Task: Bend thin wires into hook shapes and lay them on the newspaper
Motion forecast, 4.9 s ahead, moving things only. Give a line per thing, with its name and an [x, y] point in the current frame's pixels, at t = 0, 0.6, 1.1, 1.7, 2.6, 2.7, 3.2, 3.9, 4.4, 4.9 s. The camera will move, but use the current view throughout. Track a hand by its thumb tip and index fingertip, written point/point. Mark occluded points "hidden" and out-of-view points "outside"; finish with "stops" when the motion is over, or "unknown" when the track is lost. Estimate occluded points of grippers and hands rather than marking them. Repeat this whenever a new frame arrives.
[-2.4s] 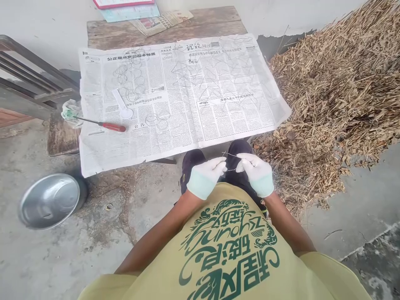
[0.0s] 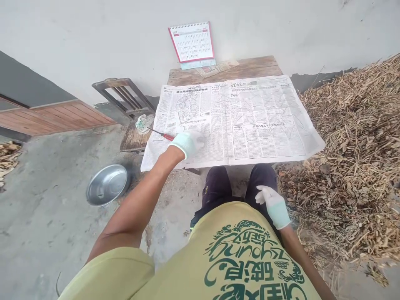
thin metal wire: hidden hidden [193, 145] [198, 148] [228, 175] [230, 175] [244, 176] [245, 171] [242, 173] [243, 177]
left hand: [202, 142]/[200, 141] [198, 147]/[194, 149] [196, 144]/[193, 145] [197, 144]/[199, 147] [231, 170]/[228, 174] [234, 169]/[231, 174] [243, 175]/[245, 174] [243, 176]/[240, 184] [240, 179]/[241, 186] [243, 186]/[239, 193]
right hand: [262, 186]/[257, 188] [262, 187]/[257, 190] [261, 187]/[256, 190] [256, 185]/[250, 187] [244, 167]/[239, 173] [245, 168]/[240, 173] [245, 171]/[246, 181] [253, 174]/[250, 179] [250, 169]/[255, 181] [252, 174]/[248, 178]

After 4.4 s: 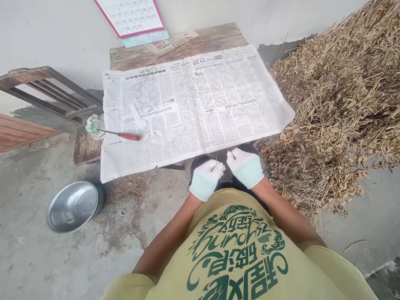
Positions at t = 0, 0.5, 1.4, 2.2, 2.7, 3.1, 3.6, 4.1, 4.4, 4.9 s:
left hand: [221, 165]/[223, 171] [224, 170]/[221, 178] [229, 176]/[224, 183] [232, 175]/[224, 187] [233, 181]/[225, 188] [233, 178]/[230, 185] [228, 170]/[228, 178] [227, 165]/[229, 172] [218, 156]/[220, 152] [219, 162]/[225, 158]
right hand: [228, 152]/[236, 163] [231, 156]/[228, 161] [230, 160]/[233, 167] [229, 172]/[229, 170] [231, 174]/[233, 172] [229, 171]/[231, 171] [233, 165]/[229, 166] [234, 164]/[232, 168] [231, 165]/[232, 169] [231, 166]/[231, 169]

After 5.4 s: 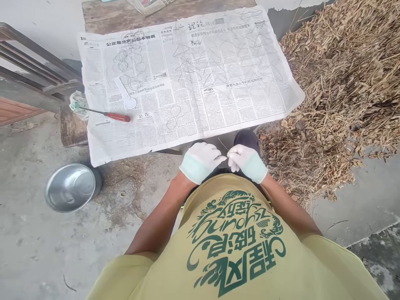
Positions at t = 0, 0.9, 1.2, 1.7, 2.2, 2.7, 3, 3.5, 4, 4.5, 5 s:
thin metal wire: [224, 148] [224, 148] [224, 149] [225, 149] [223, 150] [222, 151] [222, 150] [223, 151] [222, 153] [218, 152] [218, 154]
left hand: [224, 158]/[221, 164] [224, 156]/[218, 162] [219, 156]/[217, 159] [217, 155]/[215, 163] [211, 158]/[210, 167] [207, 162]/[203, 171] [206, 161]/[202, 169] [206, 163]/[205, 173] [206, 169]/[204, 175] [203, 163]/[199, 169] [202, 161]/[197, 168]
right hand: [229, 154]/[228, 159] [230, 153]/[228, 156] [231, 153]/[229, 155] [231, 150]/[230, 153] [232, 149]/[231, 151] [230, 149]/[230, 151] [229, 147]/[228, 149] [230, 147]/[230, 149] [228, 149]/[228, 152] [227, 145]/[226, 151] [224, 149]/[226, 159]

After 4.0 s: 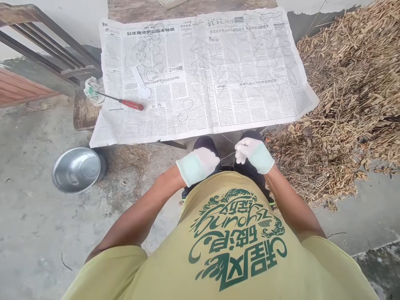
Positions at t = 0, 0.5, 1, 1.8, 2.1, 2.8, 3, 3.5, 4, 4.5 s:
left hand: [212, 165]/[209, 171] [210, 158]/[204, 164] [209, 157]/[203, 162] [212, 151]/[213, 154] [217, 150]/[216, 152] [218, 152]/[217, 152] [219, 153]/[217, 153] [218, 161]/[215, 160] [207, 132]/[211, 137] [222, 145]/[224, 147]
right hand: [236, 147]/[236, 150] [236, 143]/[233, 149] [233, 147]/[233, 157] [240, 146]/[240, 160] [242, 141]/[243, 154] [241, 144]/[247, 153] [242, 145]/[248, 154] [239, 150]/[246, 160] [255, 144]/[259, 154] [249, 143]/[253, 154]

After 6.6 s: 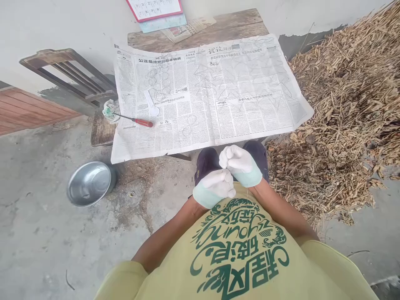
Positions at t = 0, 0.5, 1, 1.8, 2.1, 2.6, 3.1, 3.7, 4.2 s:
thin metal wire: [229, 170] [230, 167] [231, 164] [234, 172] [231, 170] [230, 171] [225, 160] [228, 160] [228, 160]
left hand: [226, 174]/[225, 180] [227, 172]/[226, 178] [228, 169]/[231, 173] [225, 168]/[224, 177] [219, 164]/[220, 173] [215, 161]/[221, 172] [213, 162]/[219, 169] [217, 166]/[221, 158] [219, 170]/[221, 161]
right hand: [225, 164]/[230, 159] [227, 158]/[232, 156] [234, 150]/[235, 151] [231, 157]/[230, 159] [230, 156]/[227, 157] [228, 159]/[226, 158] [235, 164]/[230, 163] [239, 157]/[231, 159] [238, 154]/[232, 158]

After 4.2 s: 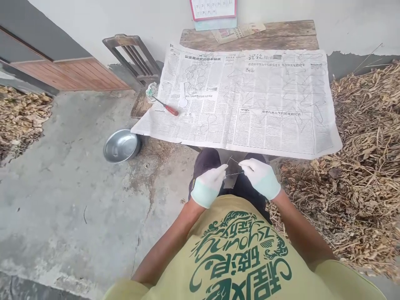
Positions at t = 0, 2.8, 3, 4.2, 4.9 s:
thin metal wire: hidden [204, 117] [203, 125] [215, 161] [213, 157]
left hand: [222, 173]/[227, 166] [204, 111]/[204, 113] [207, 118]/[202, 121] [207, 155]/[206, 158] [206, 146]/[209, 152]
right hand: [244, 165]/[237, 166] [246, 176]/[242, 184] [243, 175]/[239, 183] [223, 157]/[219, 162] [223, 158]/[220, 152]

